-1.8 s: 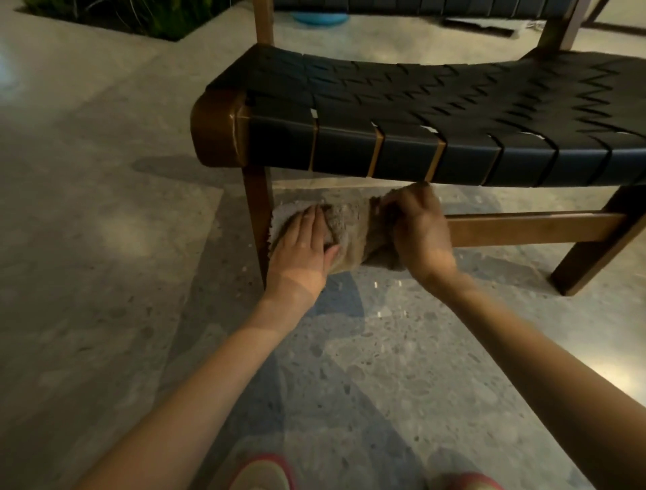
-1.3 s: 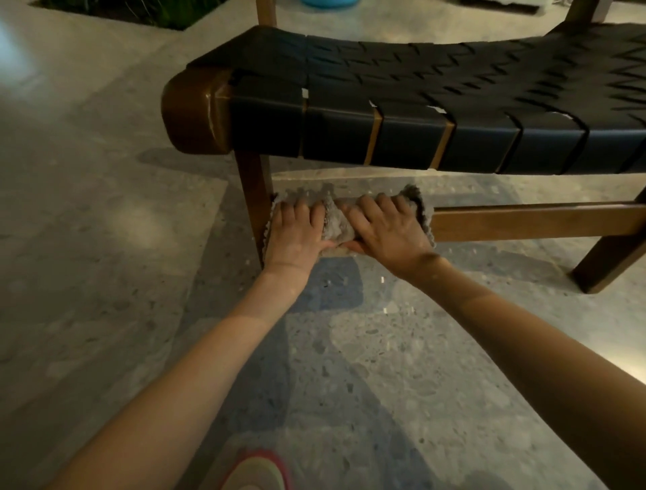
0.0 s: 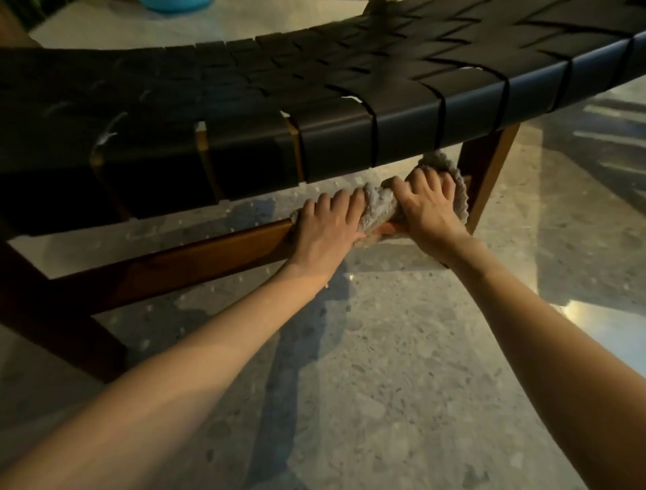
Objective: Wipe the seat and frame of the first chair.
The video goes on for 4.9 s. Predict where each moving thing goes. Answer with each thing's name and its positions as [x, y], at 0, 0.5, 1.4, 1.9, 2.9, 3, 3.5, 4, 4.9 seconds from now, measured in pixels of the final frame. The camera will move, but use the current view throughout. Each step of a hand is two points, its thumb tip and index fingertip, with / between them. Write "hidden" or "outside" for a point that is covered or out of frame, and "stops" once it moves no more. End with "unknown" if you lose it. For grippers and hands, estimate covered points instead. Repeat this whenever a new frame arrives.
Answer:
grey cleaning cloth: [380, 206] [191, 258] [151, 317] [202, 347] [154, 375] [156, 372] [163, 331] [143, 313] [276, 257]
left hand: [364, 238]/[356, 194] [176, 291]/[144, 248] [110, 338]/[111, 309] [113, 346]/[129, 361] [135, 351]/[143, 341] [134, 351]/[137, 350] [129, 345]/[120, 338] [105, 319]/[108, 305] [244, 261]/[267, 258]
right hand: [367, 226]/[390, 185] [190, 276]/[203, 228] [194, 315]/[195, 295] [212, 310]/[205, 305] [191, 329]/[186, 325] [193, 333]/[185, 328] [193, 333]/[210, 319] [184, 292]/[177, 289] [310, 245]/[307, 239]

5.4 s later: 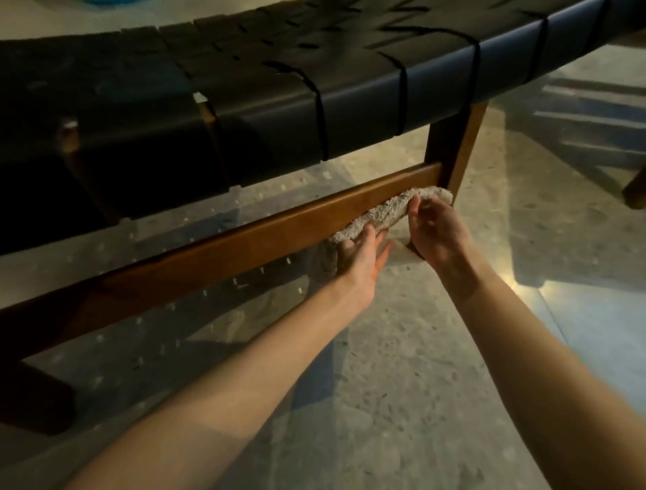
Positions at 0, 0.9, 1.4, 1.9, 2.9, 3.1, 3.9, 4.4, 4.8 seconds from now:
grey cleaning cloth: [384, 216] [185, 294] [48, 367] outside outside outside [15, 405] [31, 417] [251, 315]
left hand: [373, 227]/[378, 225] [152, 313]/[148, 302] [2, 377]/[5, 356] outside outside outside [14, 421]/[11, 392] [34, 431]/[21, 404] [239, 342]/[234, 299]
right hand: [420, 194]/[420, 195] [236, 267]/[220, 280] [99, 333]/[97, 351] outside outside outside [26, 418]/[7, 387] [54, 419]/[29, 416] [283, 316]/[275, 285]

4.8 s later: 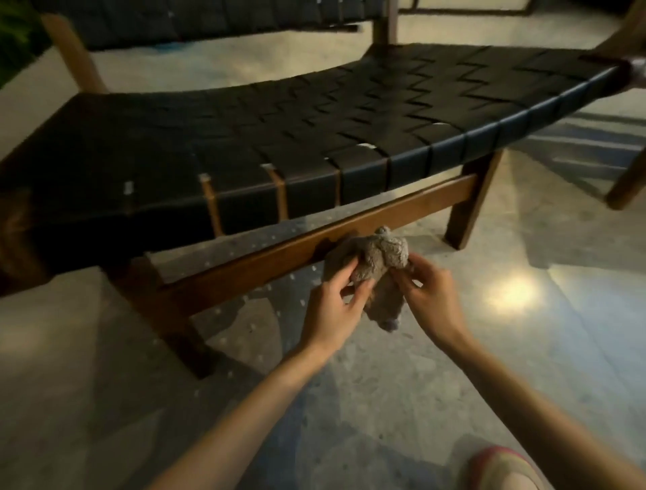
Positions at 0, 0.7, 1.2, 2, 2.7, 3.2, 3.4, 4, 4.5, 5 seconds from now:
grey cleaning cloth: [376, 268] [479, 175] [461, 164] [464, 193] [445, 225] [463, 210] [458, 219] [515, 237] outside hidden
left hand: [373, 283]/[371, 255] [480, 205]/[471, 162] [446, 177]/[447, 152] [442, 183]/[436, 182] [448, 182]/[445, 170] [444, 183]/[446, 166] [441, 191]/[450, 165] [491, 231]/[503, 202] outside/[637, 105] unknown
right hand: [394, 268]/[385, 251] [514, 175]/[523, 157] [476, 151]/[487, 139] [487, 201]/[488, 184] [449, 211]/[463, 191] [458, 200]/[476, 188] [455, 209]/[466, 199] [530, 210]/[536, 194] outside unknown

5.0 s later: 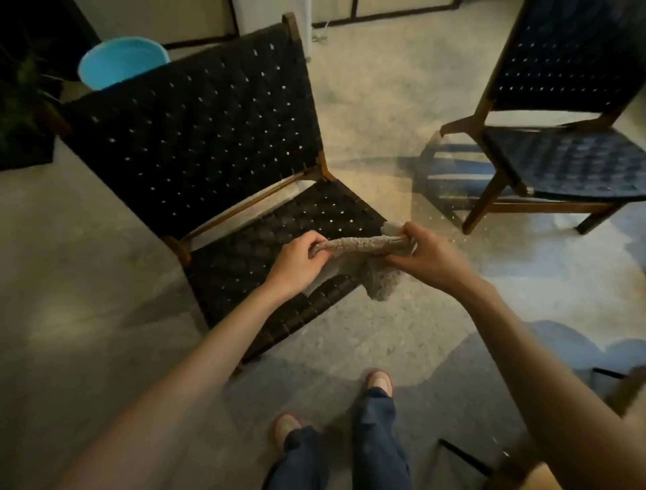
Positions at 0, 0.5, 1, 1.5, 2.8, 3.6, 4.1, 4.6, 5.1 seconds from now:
grey cleaning cloth: [363, 259] [198, 280] [83, 205] [14, 155] [88, 112] [112, 122] [156, 171] [174, 198] [177, 199]
left hand: [329, 248]/[331, 244] [140, 266]/[143, 263] [32, 194]/[47, 194] outside/[28, 154] [58, 84]/[76, 77] [112, 97]/[126, 76] stops
right hand: [383, 255]/[395, 243] [248, 255]/[259, 248] [109, 184]/[129, 187] outside/[37, 153] [89, 103]/[111, 102] [104, 112]/[119, 107] [151, 161]/[167, 160] [173, 190]/[188, 189] [175, 194]/[189, 194]

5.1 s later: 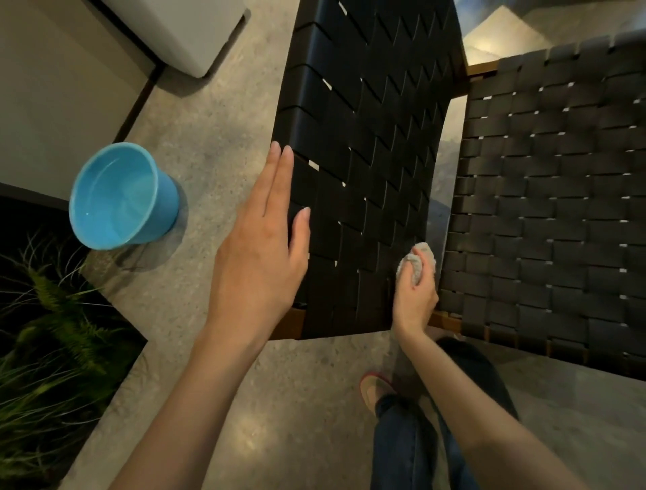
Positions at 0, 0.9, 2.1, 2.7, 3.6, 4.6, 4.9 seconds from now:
grey cleaning cloth: [416, 266] [408, 200] [366, 62] [427, 206] [401, 41] outside outside
left hand: [312, 206]/[289, 138] [323, 107]/[305, 45] [320, 33]/outside [342, 36]/outside outside outside outside
right hand: [409, 262]/[418, 245] [393, 202]/[402, 179] [342, 80]/[354, 47] [436, 184]/[434, 189] [383, 41]/[396, 12] outside outside

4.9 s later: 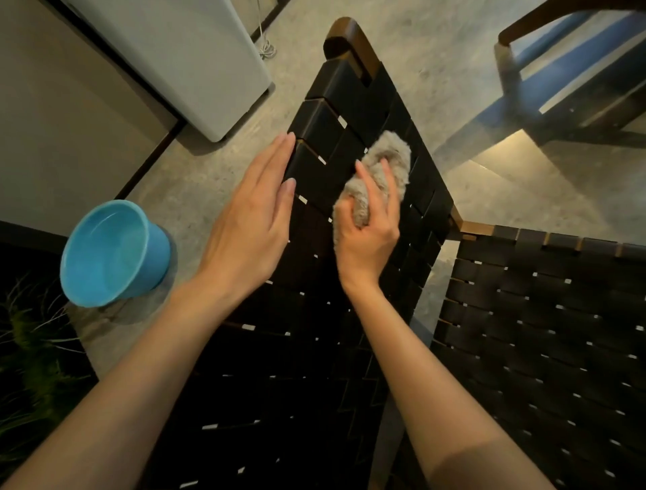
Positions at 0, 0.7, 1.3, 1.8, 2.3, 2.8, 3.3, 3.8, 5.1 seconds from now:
grey cleaning cloth: [371, 187] [417, 269] [367, 84] [439, 220] [417, 277] [384, 339] outside outside [380, 399]
left hand: [291, 180]/[288, 129] [300, 183]/[293, 123] [307, 188]/[303, 124] [386, 238]/[397, 194] [366, 269]/[384, 225] [301, 382]/[302, 320] outside outside outside
right hand: [344, 193]/[360, 164] [426, 249]/[432, 244] [342, 103]/[362, 62] [429, 212]/[444, 189] [418, 256]/[434, 241] [367, 344]/[389, 291] outside outside [366, 419]/[373, 396]

